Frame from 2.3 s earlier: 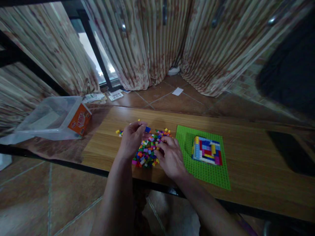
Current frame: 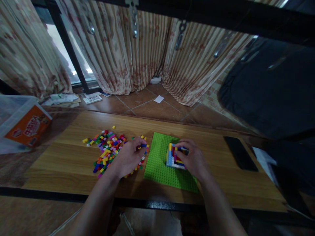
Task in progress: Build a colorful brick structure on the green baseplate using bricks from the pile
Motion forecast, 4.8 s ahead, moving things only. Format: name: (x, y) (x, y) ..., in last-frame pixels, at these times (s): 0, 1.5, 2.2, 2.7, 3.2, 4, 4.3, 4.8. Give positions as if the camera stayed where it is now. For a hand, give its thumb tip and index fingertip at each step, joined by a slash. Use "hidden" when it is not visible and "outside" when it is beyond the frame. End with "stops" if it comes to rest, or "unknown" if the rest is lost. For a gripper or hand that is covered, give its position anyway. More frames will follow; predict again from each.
blue brick: (143, 146) (161, 148) (175, 148) stops
yellow brick: (176, 149) (185, 153) stops
left hand: (146, 149)/(148, 147) (162, 152)/(165, 144) (161, 149)/(165, 143) (167, 153)/(170, 144) (166, 154)/(170, 145) (145, 148)/(153, 144) (134, 153)/(143, 152) (139, 152)/(141, 155)
right hand: (176, 150)/(174, 148) (174, 154)/(174, 142) (176, 152)/(174, 146) (173, 153)/(172, 145) (175, 145)/(173, 142) (176, 146)/(173, 143) (184, 142)/(179, 141) (195, 138)/(188, 139)

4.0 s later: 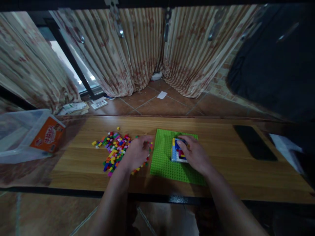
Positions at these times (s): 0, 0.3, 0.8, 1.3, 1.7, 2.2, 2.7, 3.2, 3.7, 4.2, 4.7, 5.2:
long white brick: (143, 150) (143, 150) (147, 150) (170, 142) (159, 140) (148, 134) (170, 141) (189, 145) (182, 150) stops
left hand: (148, 146)/(156, 141) (139, 152)/(147, 150) (143, 150)/(146, 153) (168, 145)/(168, 150) (159, 141)/(159, 146) (151, 139)/(150, 136) (172, 146)/(171, 147) (171, 142)/(171, 143) (173, 146)/(173, 147) (171, 147)/(173, 147) (171, 148)/(172, 148) (174, 150)/(176, 153)
right hand: (179, 141)/(176, 138) (187, 136)/(183, 136) (198, 131)/(192, 133) (169, 146)/(167, 141) (161, 147)/(160, 145) (152, 151)/(148, 146) (167, 150)/(171, 133) (187, 153)/(187, 140) (181, 159)/(179, 144) (186, 150)/(184, 140) (181, 149)/(182, 139) (179, 150)/(182, 140)

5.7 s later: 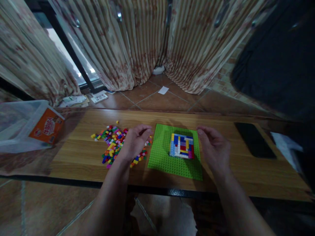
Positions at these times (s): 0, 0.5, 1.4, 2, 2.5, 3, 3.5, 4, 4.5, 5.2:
small yellow brick: hidden hidden hidden hidden hidden (123, 137) (133, 137) (136, 138) (134, 136) (138, 135)
small yellow brick: hidden hidden hidden hidden hidden (121, 139) (131, 137) (134, 137) (132, 134) (136, 135)
left hand: (152, 131)/(154, 131) (126, 120)/(127, 121) (95, 122)/(97, 121) (92, 122)/(94, 122) (95, 123)/(96, 124) (115, 134)/(117, 129) (135, 140)/(138, 139) (135, 140)/(139, 140) (133, 139)/(135, 136) (138, 137)/(140, 130)
right hand: (199, 131)/(197, 129) (144, 161)/(140, 161) (120, 173)/(118, 169) (122, 158)/(120, 154) (113, 157)/(113, 154) (122, 139)/(121, 141) (135, 134)/(135, 139) (135, 136)/(137, 138) (137, 136)/(137, 137) (139, 140)/(135, 132)

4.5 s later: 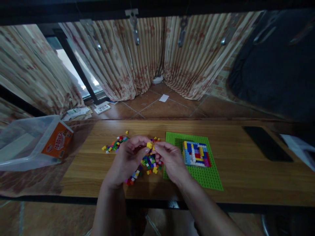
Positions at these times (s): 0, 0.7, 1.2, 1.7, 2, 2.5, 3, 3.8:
small yellow brick: (151, 146) (155, 145) (180, 141) (201, 145) (196, 146) (196, 149) (190, 152) (190, 152)
small yellow brick: (149, 144) (153, 145) (157, 147) (169, 147) (170, 146) (169, 147) (172, 148) (180, 153)
left hand: (151, 149)/(152, 146) (156, 147)/(155, 140) (162, 148)/(161, 144) (173, 147)/(171, 145) (173, 146)/(172, 145) (173, 147)/(172, 146) (175, 148)/(175, 148) (182, 154)/(185, 155)
right hand: (153, 145)/(153, 147) (157, 150)/(152, 142) (181, 145)/(175, 141) (203, 145)/(198, 143) (198, 147)/(195, 150) (199, 149)/(197, 151) (193, 153)/(190, 154) (193, 153)/(191, 155)

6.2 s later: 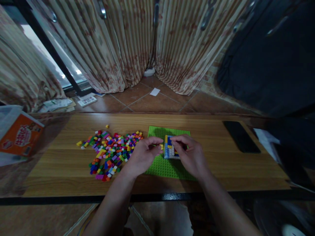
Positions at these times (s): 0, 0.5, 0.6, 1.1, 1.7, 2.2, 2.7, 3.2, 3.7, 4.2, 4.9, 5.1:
small yellow brick: (162, 147) (163, 151) (164, 150) (169, 148) (170, 148) (171, 148) (170, 150) stops
small pink brick: hidden hidden hidden hidden hidden hidden hidden hidden hidden (138, 158) (171, 143) (168, 150)
left hand: (164, 148)/(165, 144) (166, 149)/(168, 147) (166, 148)/(168, 146) (162, 150)/(166, 148) (164, 151)/(168, 150) (166, 145)/(167, 147) (166, 146)/(167, 147) (155, 139)/(159, 142) (117, 130)/(120, 132) (128, 138)/(133, 140) (147, 140)/(152, 142) (149, 141)/(153, 143)
right hand: (173, 142)/(169, 142) (165, 151)/(160, 152) (167, 150)/(163, 152) (171, 148)/(169, 149) (173, 147)/(172, 149) (173, 145)/(177, 141) (173, 146)/(176, 138) (178, 143)/(179, 136) (136, 165)/(133, 159) (139, 158)/(133, 156) (175, 146)/(171, 146) (172, 151)/(167, 152)

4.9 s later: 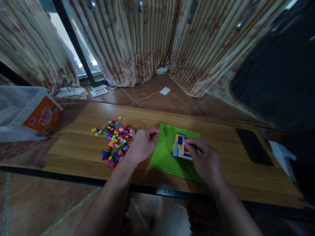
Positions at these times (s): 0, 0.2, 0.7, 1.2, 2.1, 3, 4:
small pink brick: (184, 142) (179, 148) (179, 151) (180, 151) (179, 153) (179, 153) hidden
small pink brick: hidden hidden hidden hidden hidden (149, 144) (180, 150)
left hand: (159, 135)/(163, 138) (161, 137)/(165, 140) (160, 137)/(164, 141) (161, 139)/(165, 141) (157, 135)/(161, 136) (136, 122)/(139, 121) (141, 124)/(144, 125)
right hand: (187, 144)/(183, 144) (183, 149)/(178, 149) (180, 149)/(176, 150) (182, 149)/(179, 144) (188, 145)/(186, 142) (150, 149)/(147, 145) (181, 151)/(180, 150)

